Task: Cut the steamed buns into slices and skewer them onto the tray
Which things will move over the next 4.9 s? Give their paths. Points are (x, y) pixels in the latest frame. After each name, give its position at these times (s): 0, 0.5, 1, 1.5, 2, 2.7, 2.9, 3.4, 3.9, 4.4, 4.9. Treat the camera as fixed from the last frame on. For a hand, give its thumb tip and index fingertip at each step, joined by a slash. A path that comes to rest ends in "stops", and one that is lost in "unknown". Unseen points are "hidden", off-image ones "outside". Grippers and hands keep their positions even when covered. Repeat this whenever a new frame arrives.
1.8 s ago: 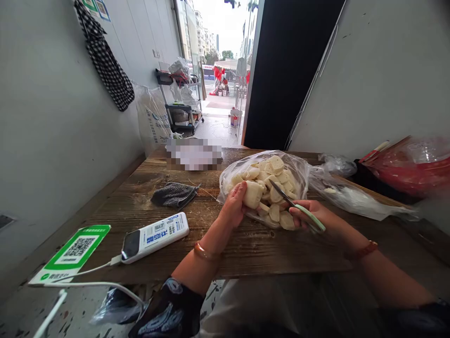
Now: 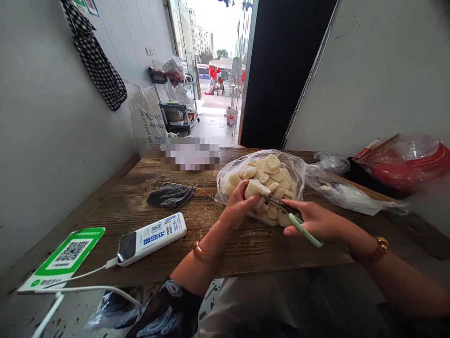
green-handled scissors: (292, 216) (293, 215) (294, 215) (291, 213) (293, 212) (280, 201) (276, 197) (287, 199) (293, 211) stops
steamed bun piece: (257, 191) (256, 191) (260, 190) (261, 191) (261, 191) (256, 188) (250, 191) (248, 185) (252, 185) stops
left hand: (261, 194)/(257, 184) (262, 195)/(257, 186) (259, 191)/(261, 188) (263, 195)/(263, 192) (259, 192)/(260, 188) (257, 188)/(256, 186) (251, 184)/(251, 184) (246, 182)/(249, 179) (255, 189)/(251, 179) (257, 192)/(255, 184) (256, 190)/(254, 186)
right hand: (282, 233)/(274, 202) (284, 223)/(278, 210) (287, 229)/(279, 202) (280, 223)/(275, 202) (283, 223)/(278, 202) (270, 208)/(266, 201) (266, 202)/(271, 205) (277, 209)/(275, 194) (284, 226)/(279, 197) (280, 228)/(274, 196) (279, 218)/(276, 202)

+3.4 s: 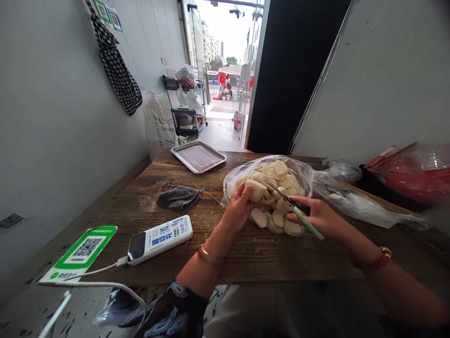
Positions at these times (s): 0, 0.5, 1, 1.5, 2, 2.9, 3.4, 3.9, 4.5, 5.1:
green-handled scissors: (295, 207) (301, 219) (299, 219) (298, 217) (299, 219) (295, 216) (293, 219) (282, 207) stops
steamed bun piece: (255, 191) (260, 190) (263, 192) (261, 192) (263, 191) (266, 195) (266, 196) (259, 195) (253, 191) (242, 182)
left hand: (254, 187)/(257, 185) (262, 194)/(258, 185) (264, 198)/(262, 189) (264, 196)/(262, 192) (260, 192)/(262, 189) (267, 197)/(266, 195) (265, 196)/(263, 193) (260, 192)/(260, 189) (251, 188)/(248, 182) (242, 181)/(239, 181)
right hand: (285, 216)/(283, 200) (292, 234)/(286, 204) (287, 236)/(282, 203) (287, 225)/(284, 209) (289, 229)/(285, 207) (283, 226)/(278, 207) (283, 232)/(278, 209) (271, 214)/(272, 211) unknown

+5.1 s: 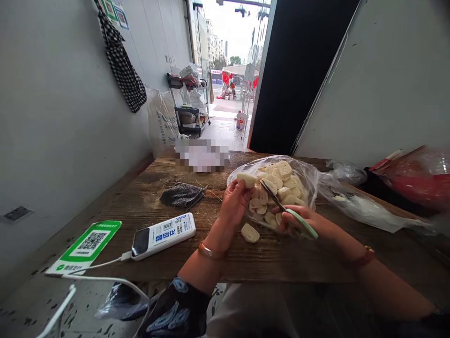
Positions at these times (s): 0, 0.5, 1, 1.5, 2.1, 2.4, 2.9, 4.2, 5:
green-handled scissors: (285, 208) (296, 215) (294, 214) (298, 215) (293, 216) (291, 213) (292, 215) (281, 192) (348, 237)
steamed bun piece: (246, 180) (258, 183) (261, 186) (264, 186) (266, 189) (266, 189) (268, 188) hidden hidden
left hand: (246, 180)/(243, 180) (256, 187)/(253, 181) (262, 191)/(258, 185) (260, 189)/(259, 184) (265, 193)/(261, 190) (266, 193)/(260, 191) (261, 189)/(260, 188) (249, 189)/(252, 176) (243, 187)/(243, 173)
right hand: (278, 215)/(273, 220) (286, 229)/(282, 201) (283, 225)/(279, 206) (286, 223)/(282, 211) (282, 229)/(278, 203) (280, 221)/(276, 205) (281, 224)/(278, 206) (271, 191)/(270, 191) (331, 231)/(332, 220)

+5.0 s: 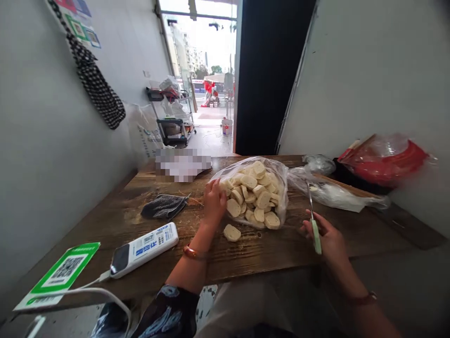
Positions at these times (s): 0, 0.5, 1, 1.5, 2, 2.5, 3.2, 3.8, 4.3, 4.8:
green-handled scissors: (314, 223) (313, 212) stops
steamed bun slice: (232, 233) (232, 233) (232, 233) (232, 233) (232, 233) (232, 233) (232, 233) (232, 229) (232, 229) (258, 219)
plastic bag of bun slices: (252, 192) (251, 190) (253, 194) (255, 190) (257, 197) (255, 195) (258, 184) (251, 188) (246, 187) (246, 183)
left hand: (223, 191)/(222, 178) (220, 191)/(218, 183) (228, 192)/(220, 191) (224, 197)/(223, 192) (213, 197)/(204, 184) (215, 172)/(216, 176) (232, 156)/(232, 161) (227, 196)/(220, 199) (202, 189)/(199, 193) (213, 192)/(205, 183)
right hand: (303, 220)/(306, 211) (311, 218)/(303, 205) (282, 215)/(289, 199) (286, 198)/(283, 201) (300, 203)/(301, 195) (236, 237)/(227, 220) (241, 200)/(236, 190) (241, 235)/(234, 226) (234, 237)/(227, 219) (262, 214)/(254, 209)

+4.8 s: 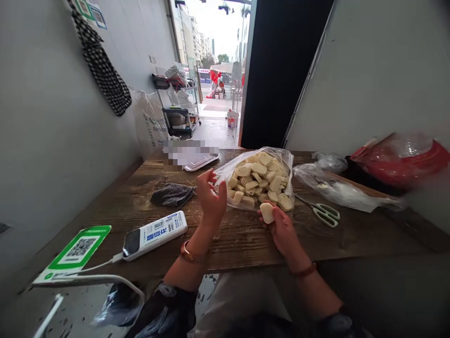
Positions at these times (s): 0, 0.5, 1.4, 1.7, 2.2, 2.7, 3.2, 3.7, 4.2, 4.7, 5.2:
steamed bun slice: (266, 212) (268, 200) (252, 196) (252, 196) (254, 196) (255, 197) (255, 196) (254, 196) (256, 202) (257, 226) hidden
bundle of bamboo skewers: (359, 186) (359, 186) (343, 178) (356, 176) (364, 181) (367, 213) (340, 254) (335, 215) (327, 228) (313, 227) (310, 227)
clear plastic bag with white contents: (343, 192) (343, 192) (343, 192) (332, 183) (345, 190) (347, 185) (366, 197) stops
left hand: (223, 182)/(215, 173) (273, 206)/(271, 194) (259, 194)/(256, 189) (259, 194)/(256, 190) (259, 196)/(257, 190) (259, 196)/(257, 190) (260, 196)/(258, 190) (259, 196)/(256, 191) (261, 196)/(261, 197) (276, 219)/(272, 217) (273, 217)/(270, 223)
right hand: (271, 208)/(263, 203) (284, 202)/(266, 194) (346, 178)/(350, 174) (357, 188)/(361, 190) (366, 191)/(371, 189) (371, 208)/(365, 200) (336, 235)/(323, 230) (346, 216)/(331, 207) (335, 233)/(313, 220) (290, 225)/(287, 217) (285, 223)/(285, 218)

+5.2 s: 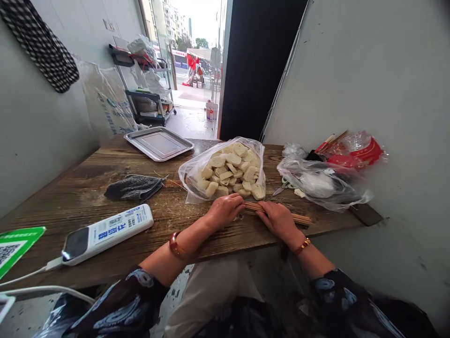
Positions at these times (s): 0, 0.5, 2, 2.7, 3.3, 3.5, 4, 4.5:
steamed bun slice: hidden hidden (218, 203) (215, 198) (222, 211) (222, 206) (225, 191) (224, 184)
bundle of bamboo skewers: (277, 212) (281, 214) (315, 208) stops
single bamboo skewer: hidden hidden (252, 185) (248, 177) (251, 201) (254, 202) (275, 203) (282, 212)
left hand: (246, 206)/(243, 212) (247, 211)/(244, 211) (229, 185)/(226, 196) (224, 181)/(222, 191) (238, 195)/(230, 205) (234, 187)/(232, 198) (228, 190)/(227, 187) (227, 186)/(223, 181)
right hand: (257, 211)/(258, 207) (261, 211)/(262, 208) (319, 189)/(320, 183) (268, 208)/(269, 198) (255, 203)/(243, 194) (266, 209)/(253, 206) (276, 201)/(269, 193) (287, 186)/(285, 175)

